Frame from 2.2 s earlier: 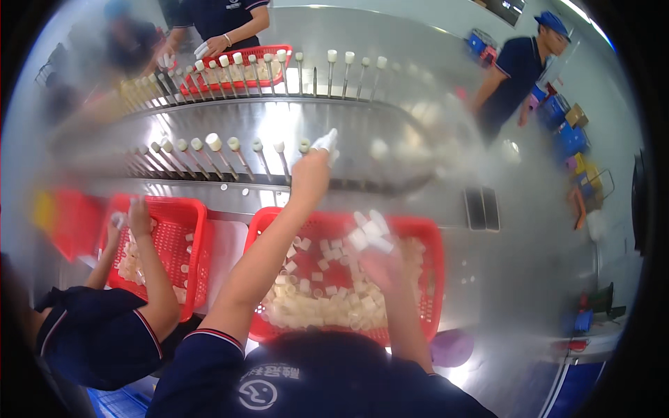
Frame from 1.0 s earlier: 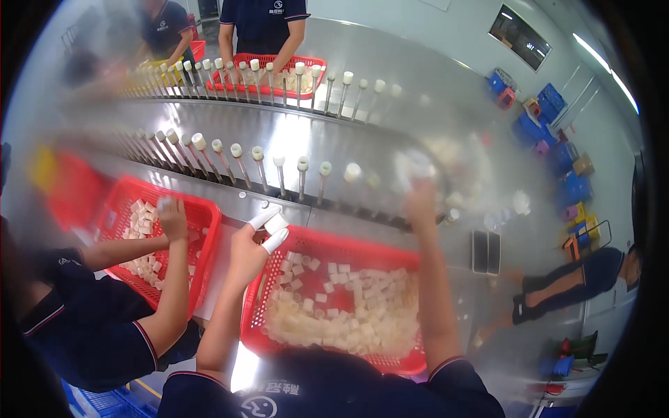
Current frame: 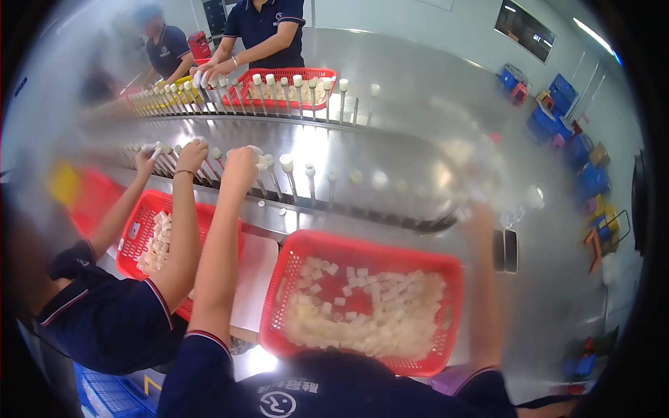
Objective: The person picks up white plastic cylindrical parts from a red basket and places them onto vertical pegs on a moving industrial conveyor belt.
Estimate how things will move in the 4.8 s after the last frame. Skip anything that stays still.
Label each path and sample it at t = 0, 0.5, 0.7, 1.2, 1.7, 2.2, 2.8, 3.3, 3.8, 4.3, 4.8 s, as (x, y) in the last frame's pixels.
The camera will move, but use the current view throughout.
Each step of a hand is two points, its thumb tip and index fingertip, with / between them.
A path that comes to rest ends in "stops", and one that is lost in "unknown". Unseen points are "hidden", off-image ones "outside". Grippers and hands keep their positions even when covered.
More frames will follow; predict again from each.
handful of white plastic cylinders: hidden hidden hidden hidden (372, 282) (370, 281) (346, 219) (365, 176) (402, 267) (428, 244) (472, 179)
handful of white plastic cylinders: hidden hidden hidden hidden (396, 283) (399, 295) (408, 336) (447, 278) (467, 198) (479, 274) (502, 257)
left hand: (259, 164)/(260, 155) (304, 225)/(306, 201) (322, 310)/(312, 294) (360, 298)/(351, 285) (374, 282)/(371, 268) (371, 274)/(375, 267) (355, 219)/(350, 209) (374, 181)/(364, 176) (401, 248)/(401, 243) (436, 243)/(428, 230) (476, 186)/(469, 184)
right hand: (455, 215)/(459, 197) (374, 311)/(385, 302) (361, 316)/(368, 300) (390, 283)/(383, 287) (400, 283)/(391, 275) (396, 297)/(388, 293) (415, 340)/(404, 337) (448, 270)/(442, 267) (462, 196)/(465, 187) (487, 259)/(482, 262) (495, 262)/(501, 249)

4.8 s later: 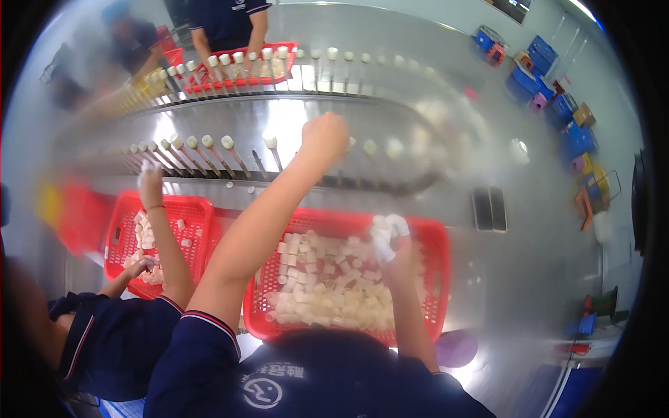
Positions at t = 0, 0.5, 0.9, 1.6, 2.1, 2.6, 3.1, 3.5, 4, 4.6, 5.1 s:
handful of white plastic cylinders: (334, 131) (373, 148) (290, 253) (237, 200) (289, 148) (281, 211) (276, 186) (354, 131) hidden hidden hidden
handful of white plastic cylinders: (386, 231) (437, 168) (314, 137) (386, 168) (367, 195) (371, 133) (376, 268) (393, 211) (325, 137) hidden hidden
left hand: (341, 138)/(332, 137) (396, 156)/(394, 158) (299, 260)/(300, 241) (247, 198)/(243, 184) (298, 154)/(288, 148) (291, 223)/(285, 196) (289, 188)/(277, 177) (355, 140)/(355, 138) (314, 276)/(315, 269) (326, 282)/(319, 264) (350, 262)/(352, 252)
right hand: (374, 238)/(385, 220) (418, 156)/(428, 141) (317, 142)/(312, 134) (373, 158)/(372, 164) (354, 190)/(359, 178) (363, 140)/(365, 132) (374, 261)/(373, 253) (378, 217)/(386, 194) (333, 138)/(327, 132) (367, 256)/(377, 252) (358, 256)/(353, 260)

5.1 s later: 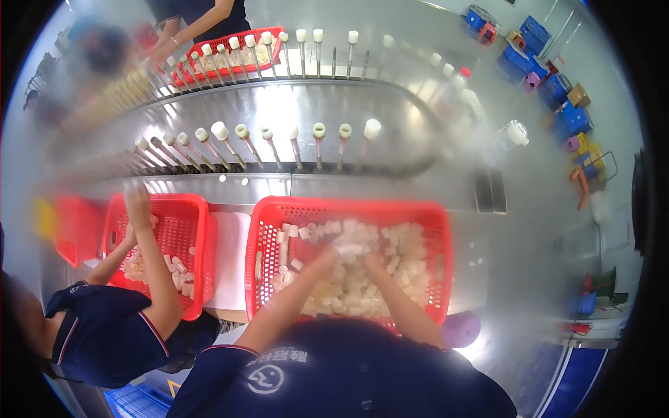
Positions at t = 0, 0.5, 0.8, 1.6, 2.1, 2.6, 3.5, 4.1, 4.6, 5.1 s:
handful of white plastic cylinders: (343, 249) (337, 250) (307, 248) (250, 131) (291, 226) (294, 249) (294, 279) (296, 276) (293, 269) (275, 235)
handful of white plastic cylinders: (363, 246) (354, 261) (346, 258) (362, 288) (355, 261) (353, 245) (401, 149) (429, 182) (464, 125) (448, 163)
left hand: (352, 249)/(353, 238) (345, 251)/(347, 239) (308, 242)/(314, 231) (261, 141)/(255, 138) (289, 208)/(296, 192) (283, 230)/(306, 227) (293, 267)/(299, 266) (296, 263)/(301, 262) (292, 256)/(299, 256) (280, 227)/(282, 223)
right hand: (359, 242)/(354, 246) (357, 241)/(338, 241) (349, 249)/(336, 236) (358, 272)/(346, 271) (362, 249)/(346, 242) (347, 248)/(350, 229) (417, 129)/(394, 126) (435, 168)/(429, 165) (472, 127)/(474, 125) (448, 146)/(438, 138)

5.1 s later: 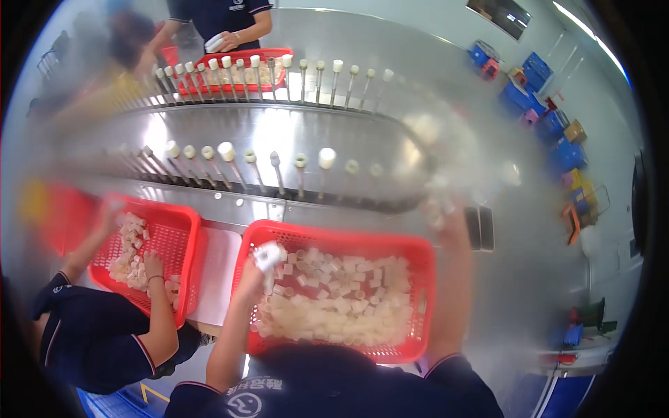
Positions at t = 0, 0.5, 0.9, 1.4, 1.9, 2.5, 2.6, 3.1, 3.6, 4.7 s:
handful of white plastic cylinders: (270, 258) (326, 151) (279, 229) (264, 148) (281, 127) (281, 246) (281, 267) (256, 249) (258, 143) (344, 220)
handful of white plastic cylinders: (440, 204) (374, 178) (398, 173) (359, 264) (387, 251) (412, 160) (419, 163) (352, 303) (351, 258) (398, 159)
left hand: (275, 251)/(277, 247) (333, 160)/(327, 161) (292, 233)/(291, 215) (262, 156)/(262, 145) (282, 135)/(280, 137) (290, 236)/(295, 235) (279, 248)/(288, 245) (253, 238)/(260, 242) (263, 132)/(267, 134) (349, 223)/(349, 208)
right hand: (442, 188)/(433, 179) (361, 181)/(372, 171) (383, 176)/(392, 164) (359, 258)/(360, 250) (373, 252)/(386, 235) (406, 172)/(409, 166) (412, 173)/(417, 163) (352, 296)/(351, 292) (342, 267)/(348, 250) (397, 164)/(398, 160)

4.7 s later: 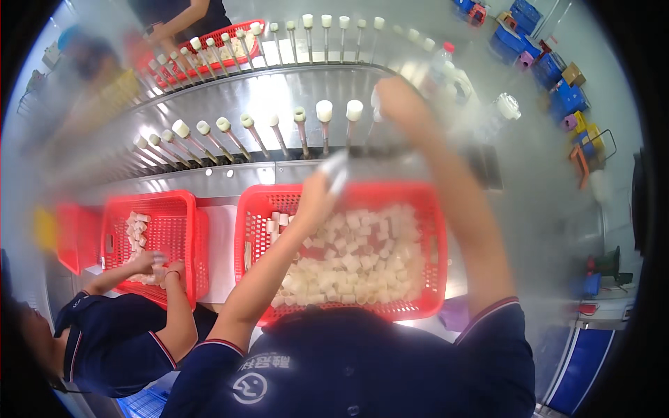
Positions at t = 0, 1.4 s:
left hand: (340, 174)/(338, 159) (298, 229)/(311, 230)
right hand: (381, 106)/(382, 102) (365, 220)/(350, 229)

